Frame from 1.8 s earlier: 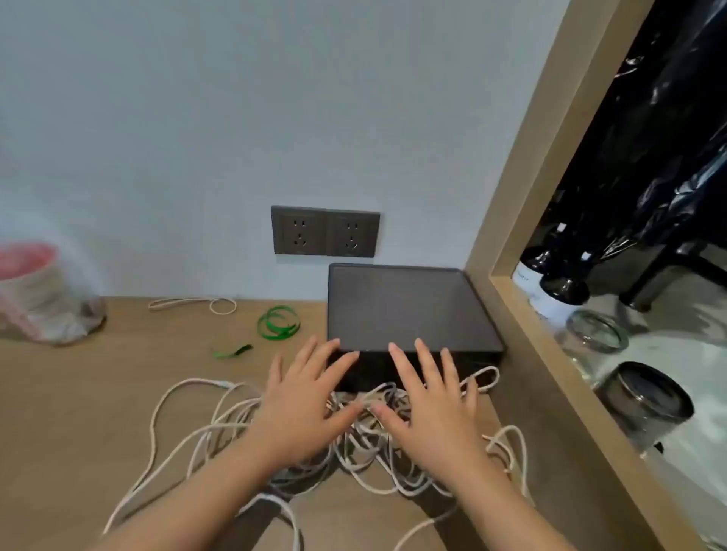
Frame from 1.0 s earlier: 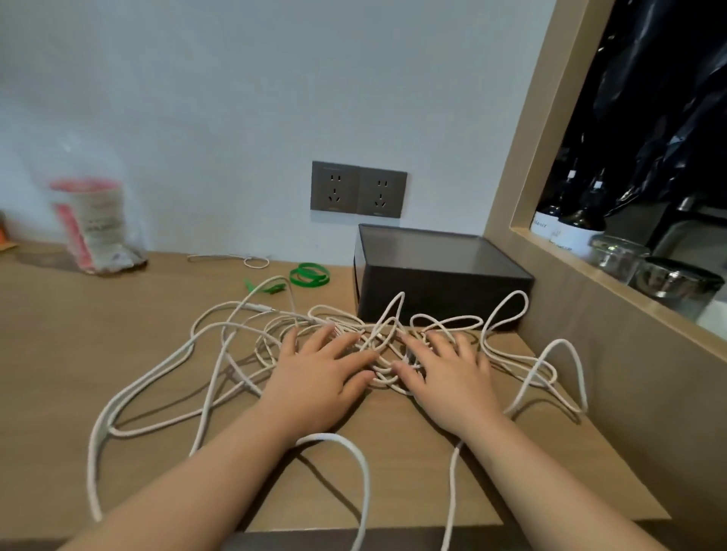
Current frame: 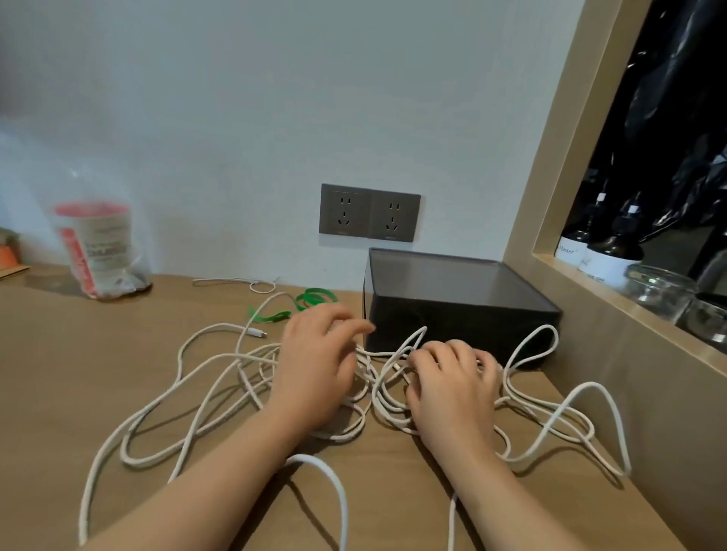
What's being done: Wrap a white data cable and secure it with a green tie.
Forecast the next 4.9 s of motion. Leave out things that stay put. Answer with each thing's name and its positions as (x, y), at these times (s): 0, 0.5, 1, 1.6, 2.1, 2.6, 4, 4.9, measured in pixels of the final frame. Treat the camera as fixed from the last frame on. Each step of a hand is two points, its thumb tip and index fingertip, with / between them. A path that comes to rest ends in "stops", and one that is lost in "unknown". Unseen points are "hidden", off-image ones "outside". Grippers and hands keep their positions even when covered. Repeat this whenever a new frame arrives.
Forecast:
white data cable: (366, 373) (381, 367) (356, 370) (322, 360) (307, 358) (319, 347) (388, 308) (322, 343)
tangle of white cables: (392, 392) (399, 388) (387, 387) (395, 392) (422, 396) (438, 399) (438, 404) (450, 397)
left hand: (357, 347)/(374, 328) (379, 354)/(384, 348) (345, 363)/(366, 354) (289, 331)/(280, 324) (240, 330)/(233, 306) (287, 278)/(304, 278) (316, 243)/(323, 247) (314, 291)/(333, 281)
right hand: (408, 395)/(406, 371) (401, 361)/(399, 347) (353, 393)/(356, 352) (388, 378)/(389, 371) (330, 405)/(321, 378) (341, 393)/(338, 368) (600, 243)/(601, 241) (342, 378)/(336, 361)

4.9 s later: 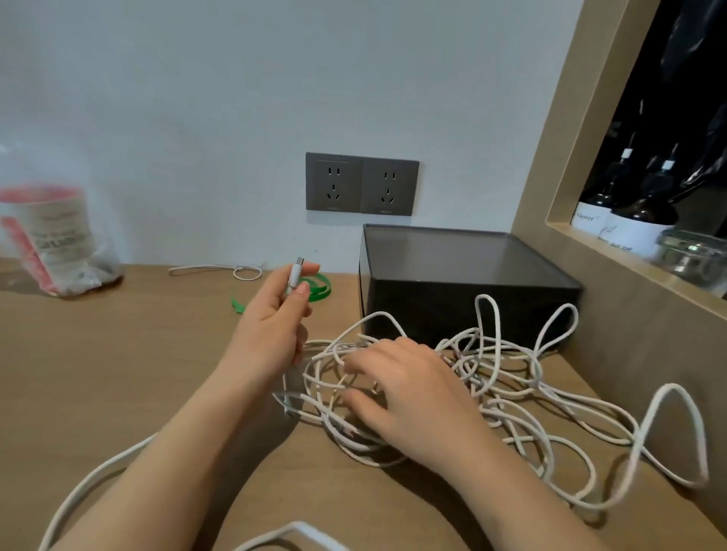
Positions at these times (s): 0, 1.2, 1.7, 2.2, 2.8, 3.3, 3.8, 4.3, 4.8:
white data cable: (312, 341) (379, 325) (378, 318) (354, 306) (330, 320) (316, 329) (296, 333) (309, 343) (322, 348)
tangle of white cables: (466, 398) (436, 402) stops
left hand: (301, 279)/(322, 266) (369, 331)/(365, 353) (346, 307)/(342, 333) (316, 280)/(344, 310) (308, 274)/(349, 297) (317, 281)/(332, 305) (249, 264)/(286, 292) (303, 270)/(306, 291) (320, 276)/(328, 296)
right hand: (338, 379)/(330, 359) (393, 332)/(403, 342) (403, 319)/(442, 359) (395, 325)/(387, 337) (377, 345)/(345, 326) (363, 358)/(355, 357) (389, 322)/(416, 333) (392, 329)/(390, 325) (407, 317)/(418, 325)

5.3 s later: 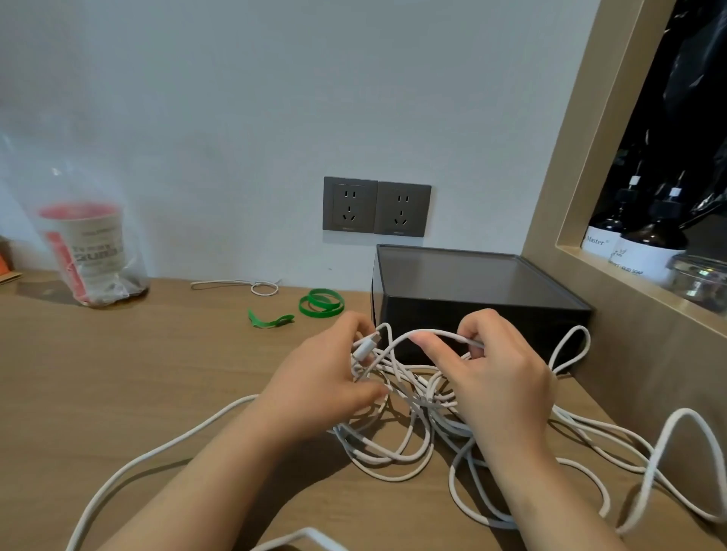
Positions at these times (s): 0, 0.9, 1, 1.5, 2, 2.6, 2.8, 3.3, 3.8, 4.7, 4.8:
white data cable: (375, 352) (346, 323) (344, 324) (334, 331) (333, 345) (312, 344) (298, 337) (288, 334) (315, 346) (371, 347) (365, 345)
left hand: (397, 376)/(384, 337) (360, 314)/(370, 333) (360, 314)/(369, 335) (337, 285)/(357, 313) (343, 284)/(346, 305) (313, 289)/(329, 294) (281, 275)/(305, 282) (303, 268)/(302, 285) (332, 297)/(341, 284) (396, 355)/(395, 309) (389, 338)/(389, 314)
right hand: (413, 327)/(452, 344) (457, 306)/(468, 317) (457, 305)/(478, 318) (431, 323)/(420, 311) (366, 375)/(339, 347) (348, 401)/(330, 370) (359, 385)/(358, 381) (401, 338)/(392, 348) (477, 317)/(488, 270) (477, 300)/(489, 274) (473, 302)/(486, 276)

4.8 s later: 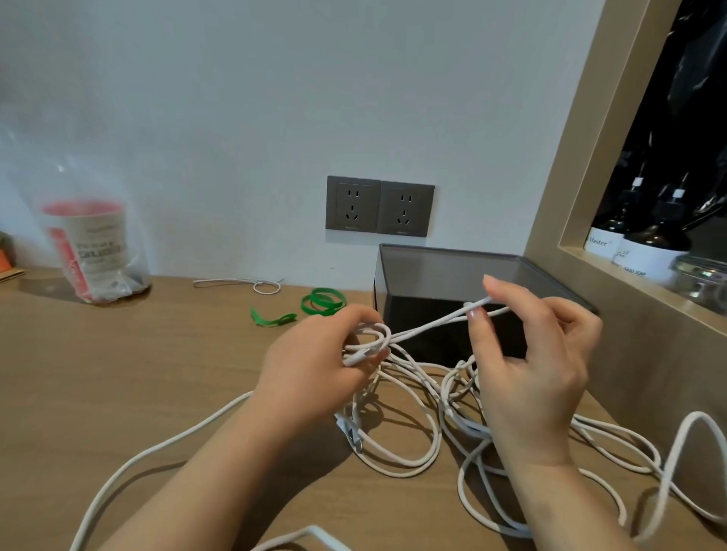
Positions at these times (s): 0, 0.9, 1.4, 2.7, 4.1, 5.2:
white data cable: (370, 343) (346, 325) (335, 318) (342, 341) (325, 342) (297, 331)
left hand: (394, 337)/(395, 313) (366, 314)/(366, 328) (352, 304)/(356, 321) (346, 288)/(360, 294) (313, 286)/(334, 298) (283, 268)/(320, 271)
right hand: (479, 301)/(492, 275) (471, 299)/(476, 330) (506, 289)/(478, 302) (428, 321)/(415, 301) (370, 376)/(351, 360) (387, 370)/(389, 355)

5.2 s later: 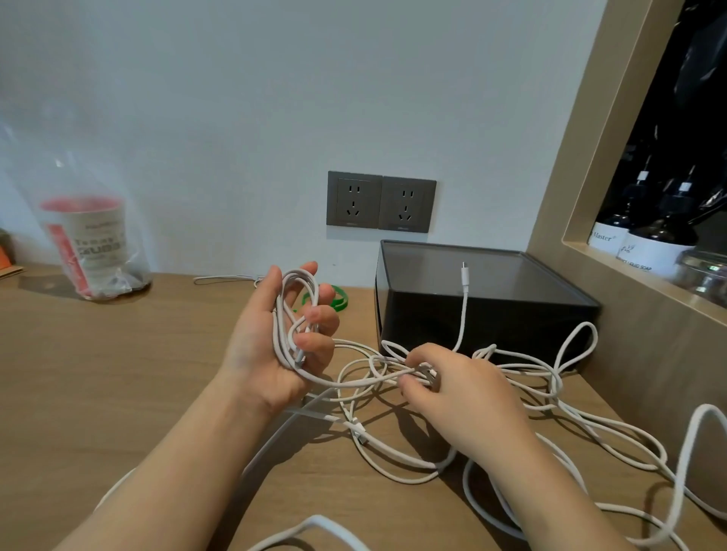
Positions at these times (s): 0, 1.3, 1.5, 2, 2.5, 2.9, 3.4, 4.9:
white data cable: (298, 327) (342, 349) (359, 345) (390, 355) (383, 350) (377, 354) (355, 333) (319, 334)
left hand: (283, 263)/(321, 266) (383, 300)/(381, 308) (396, 313)/(391, 315) (431, 368)/(420, 309) (417, 365)/(407, 324) (412, 354)/(414, 311) (378, 315)/(373, 310) (324, 280)/(326, 279)
right hand: (389, 366)/(391, 351) (498, 288)/(481, 292) (503, 290)/(480, 289) (497, 292)/(473, 292) (523, 281)/(483, 304) (561, 279)/(514, 285) (478, 304)/(481, 268) (357, 381)/(336, 365)

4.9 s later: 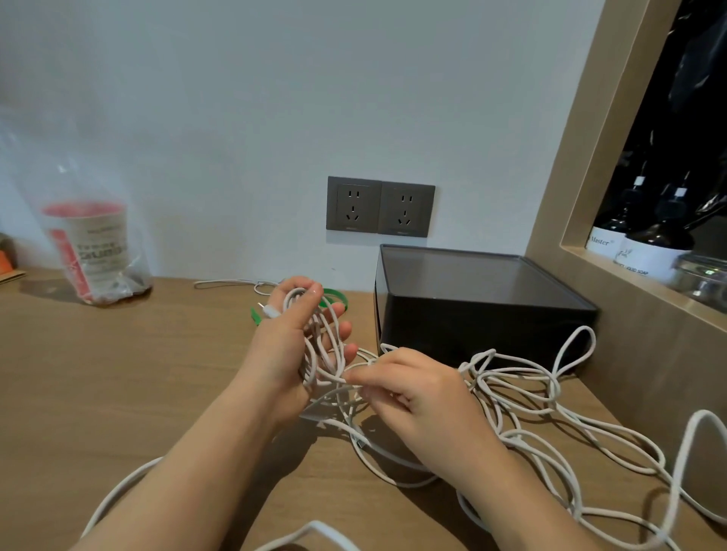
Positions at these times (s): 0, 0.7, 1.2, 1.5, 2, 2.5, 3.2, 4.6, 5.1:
white data cable: (318, 339) (313, 336) (343, 347) (344, 348) (305, 352) (272, 328) (251, 326) (318, 311) (334, 355)
green cable tie: (259, 318) (259, 318) (259, 318) (259, 318) (259, 318) (267, 317) (273, 315) (413, 317) (422, 427)
left hand: (323, 285)/(325, 284) (335, 280)/(337, 285) (382, 317)/(370, 306) (373, 323)/(365, 305) (297, 264)/(323, 297) (291, 292)/(283, 308) (261, 294)/(262, 299) (339, 286)/(338, 286) (356, 316)/(358, 320)
right hand: (356, 385)/(336, 369) (379, 357)/(391, 336) (384, 344)/(381, 340) (382, 343)/(377, 333) (382, 350)/(373, 357) (345, 335)/(334, 338) (284, 316)/(281, 313) (387, 315)/(385, 320) (393, 335)/(388, 317)

